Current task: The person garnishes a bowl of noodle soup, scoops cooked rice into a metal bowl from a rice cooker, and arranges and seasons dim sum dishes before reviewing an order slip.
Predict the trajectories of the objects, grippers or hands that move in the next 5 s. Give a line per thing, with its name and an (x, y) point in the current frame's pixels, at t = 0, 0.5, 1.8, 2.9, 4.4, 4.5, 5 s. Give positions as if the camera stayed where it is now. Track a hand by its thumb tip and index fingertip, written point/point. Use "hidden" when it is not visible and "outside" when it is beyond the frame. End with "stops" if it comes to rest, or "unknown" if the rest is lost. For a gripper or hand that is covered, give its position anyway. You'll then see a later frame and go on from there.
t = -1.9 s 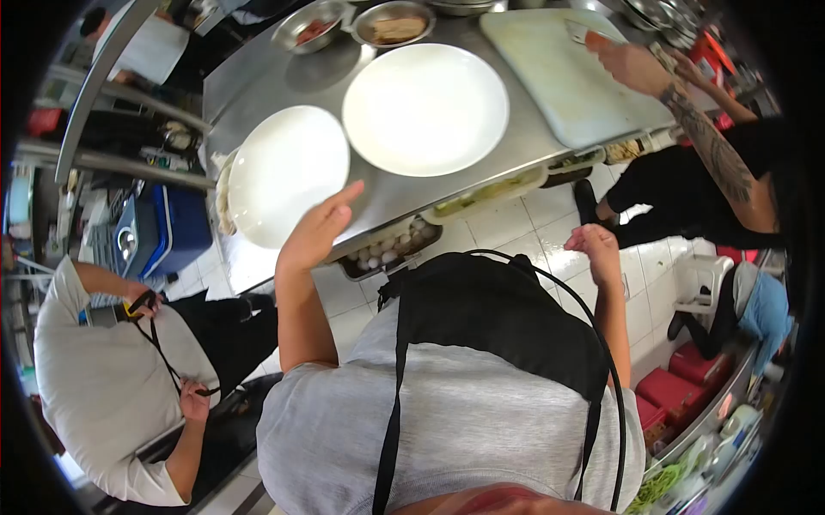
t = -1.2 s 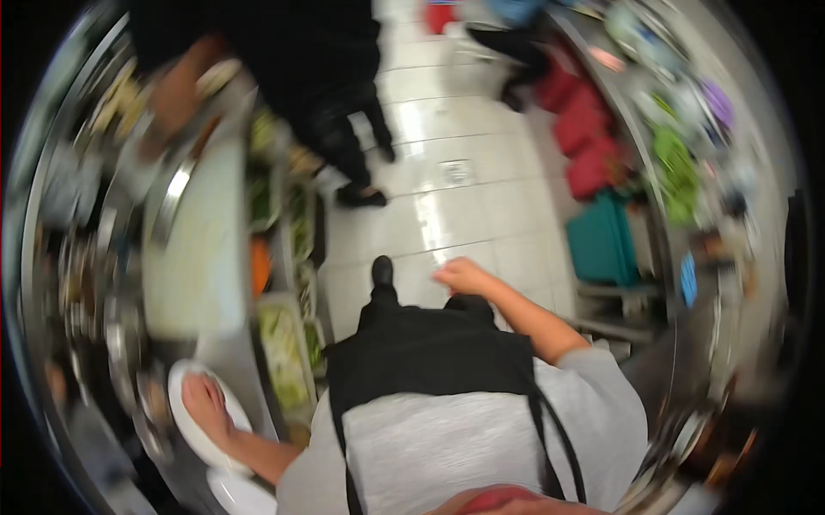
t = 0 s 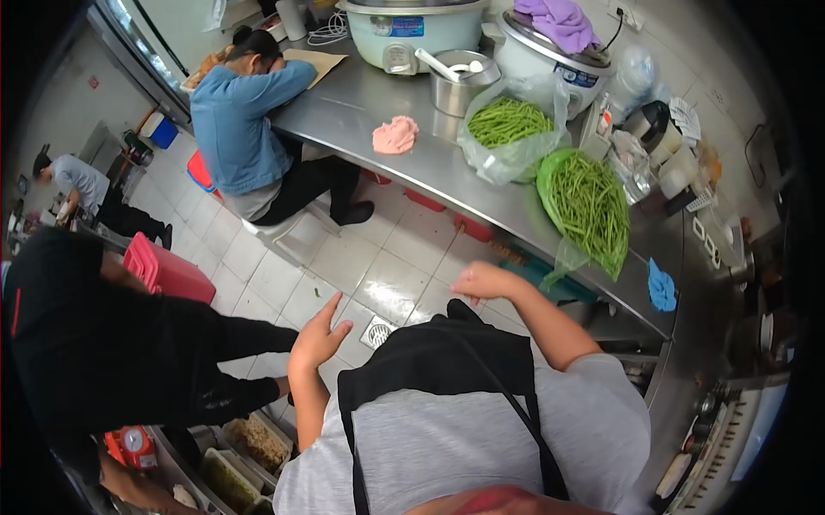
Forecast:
purple cloth: (557, 21) (557, 21) (643, 71) outside outside outside outside
steel rice cooker lid: (552, 39) (552, 39) (562, 46) (478, 9) outside outside outside
left hand: (349, 325)/(336, 296) (367, 180)/(363, 160) (565, 8)/(558, 1) outside outside outside outside
right hand: (454, 289)/(461, 295) (474, 129)/(466, 117) (662, 69)/(668, 71) outside outside outside (471, 9)/(476, 4)

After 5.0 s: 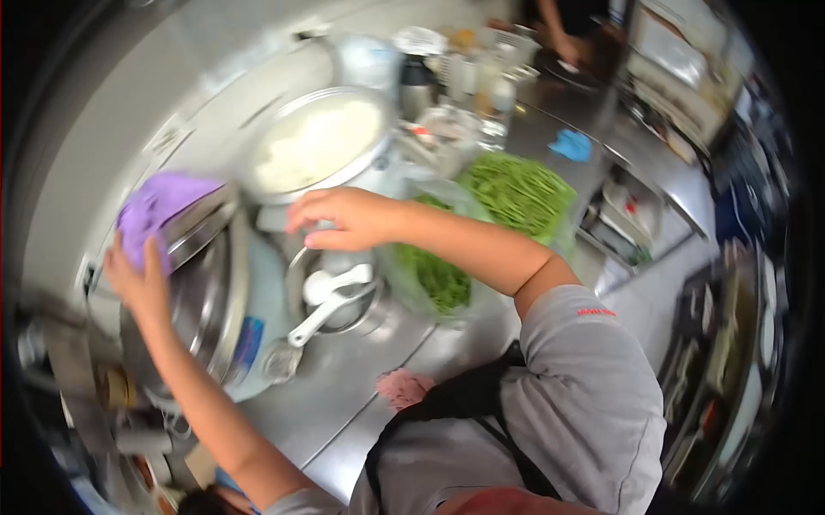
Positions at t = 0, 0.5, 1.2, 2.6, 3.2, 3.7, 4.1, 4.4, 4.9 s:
white paper order slip: hidden hidden hidden hidden (574, 24) (569, 48) (562, 53) (561, 62) (557, 54)
white paper order slip: hidden hidden hidden hidden hidden (561, 40) (550, 41) (538, 47) (531, 50)
left hand: (146, 241)/(117, 230) (526, 154)/(524, 161) (571, 122)/(569, 125) (571, 117)/(561, 116) (595, 46)/(577, 38) (557, 41)/(552, 41) (559, 47)/(549, 45) (547, 54)/(533, 45) (536, 51)/(525, 49)
right hand: (315, 250)/(296, 233) (624, 229)/(621, 236) (630, 171)/(625, 172) outside outside (585, 57)/(583, 55) (567, 49)/(549, 35) (561, 58)/(547, 56) (559, 53)/(552, 50)

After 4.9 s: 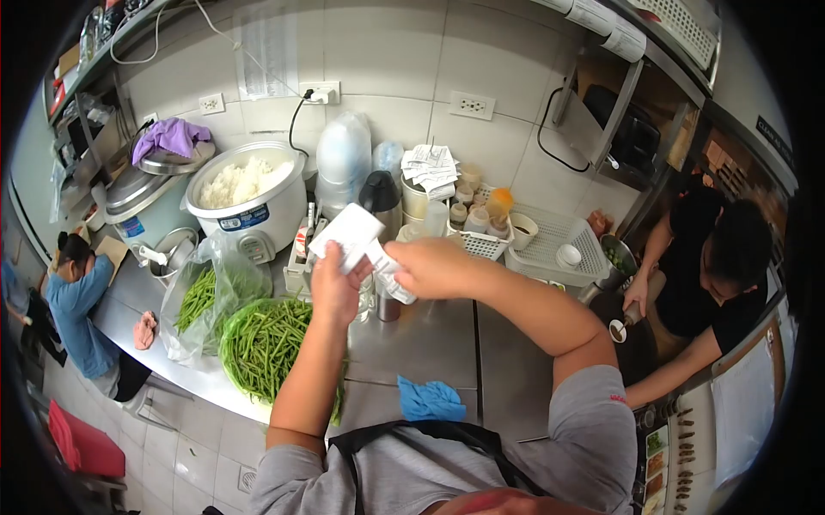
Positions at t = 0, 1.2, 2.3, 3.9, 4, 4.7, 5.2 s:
white paper order slip: (391, 273) outside hidden hidden hidden hidden hidden
white paper order slip: (346, 236) (188, 344) hidden hidden hidden hidden hidden
left hand: (329, 240)/(347, 231) (176, 353)/(192, 341) unknown
right hand: (398, 274)/(396, 262) (449, 0)/outside unknown

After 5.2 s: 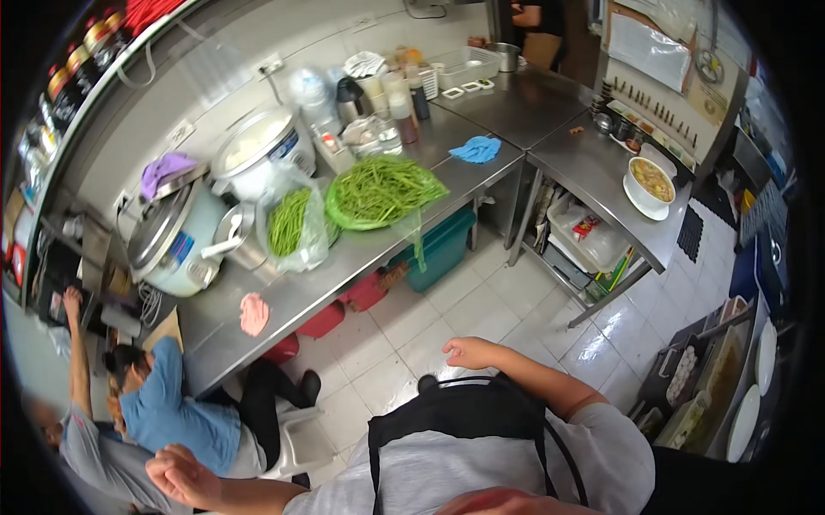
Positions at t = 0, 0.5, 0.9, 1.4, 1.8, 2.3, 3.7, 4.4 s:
white bowl of noodle soup with underplate: (651, 183) (651, 183) (651, 183) (651, 183) (651, 183) (651, 183) (648, 185) (613, 162)
left hand: (167, 471)/(173, 464) (224, 187)/(224, 198) (379, 96)/(389, 105) (484, 69)/(487, 70) (516, 95)/(518, 91) (494, 77)/(506, 76) (629, 151)/(631, 160) (590, 138)/(595, 141)
right hand: (450, 364)/(445, 352) (465, 253)/(462, 247) (501, 180)/(501, 179) (486, 147)/(486, 149) (486, 146)/(486, 149) (486, 141)/(486, 143) (662, 193)/(662, 200) (626, 168)/(630, 172)

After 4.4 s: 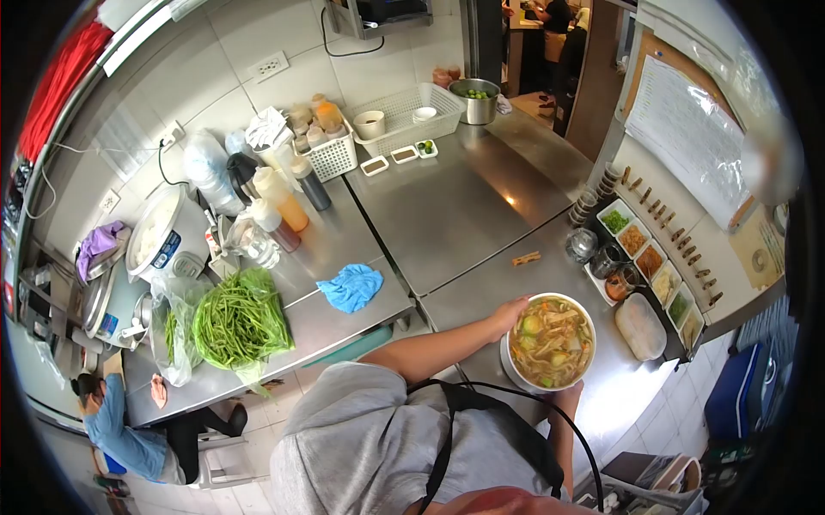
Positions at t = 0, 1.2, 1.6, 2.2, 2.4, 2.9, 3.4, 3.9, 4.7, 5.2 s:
white bowl of noodle soup with underplate: (552, 342) (471, 274) (472, 274) (474, 272) (475, 270) (476, 269) (475, 270) (474, 273) (515, 260) (515, 260)
wooden clothespin: (526, 259) (526, 259) (534, 257) (672, 222) (677, 226) hidden hidden hidden hidden hidden
wooden clothespin: hidden hidden hidden hidden hidden (656, 209) (534, 282) (524, 218) stops
blue cloth: (351, 287) (351, 287) (351, 287) (351, 287) (351, 287) (351, 287) (351, 287) (351, 287) (351, 287) (369, 276)
left hand: (528, 299)/(539, 298) (407, 234)/(423, 234) (428, 274)/(437, 275) (435, 271)/(440, 268) (436, 271)/(440, 266) (438, 270)/(443, 262) (438, 269)/(441, 263) (444, 238)/(457, 235) (443, 260)/(467, 267) (384, 281)/(379, 271)
right hand: (560, 370)/(570, 366) (540, 277)/(540, 264) (551, 263)/(547, 257) (677, 226)/(682, 222) (684, 227)/(687, 223) (661, 202)/(663, 199) (554, 275)/(553, 277) (515, 300)/(505, 305) (563, 243)/(544, 252) (585, 295)/(576, 294)

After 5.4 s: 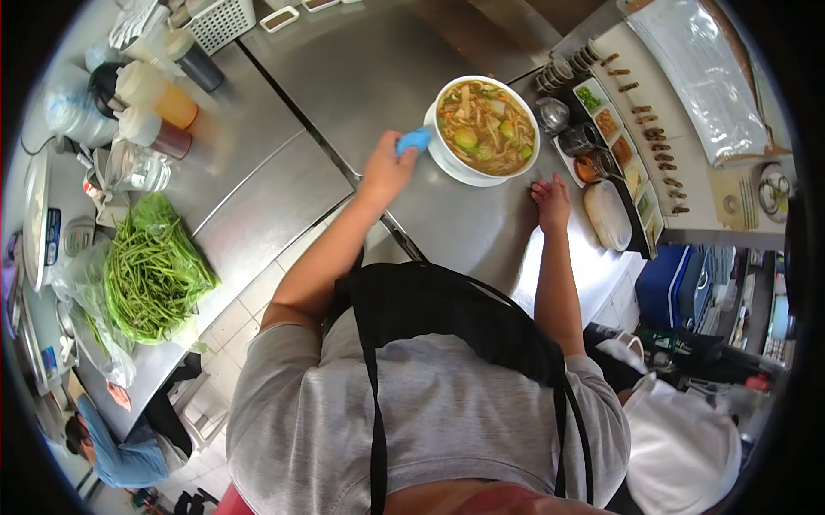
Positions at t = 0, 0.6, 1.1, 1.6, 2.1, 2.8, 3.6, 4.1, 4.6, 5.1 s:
blue cloth: (411, 142) (481, 217) (537, 179) (484, 74) (388, 140) (515, 257) stops
metal spoon: hidden hidden hidden hidden hidden hidden hidden (603, 106) (537, 101) (609, 121)
left hand: (411, 150)/(400, 140) (489, 197)/(492, 198) (406, 135)/(419, 155) (354, 130)/(375, 143) (332, 117)/(349, 121) (403, 129)/(401, 118) (403, 123)/(401, 122) stops
right hand: (556, 179)/(552, 174) (498, 228)/(500, 215) (547, 167)/(543, 166) (484, 65)/(488, 62) (390, 131)/(393, 122) (581, 134)/(575, 135) (600, 117)/(598, 117) (625, 116)/(623, 120) (573, 127)/(570, 126) (626, 121)/(626, 125)

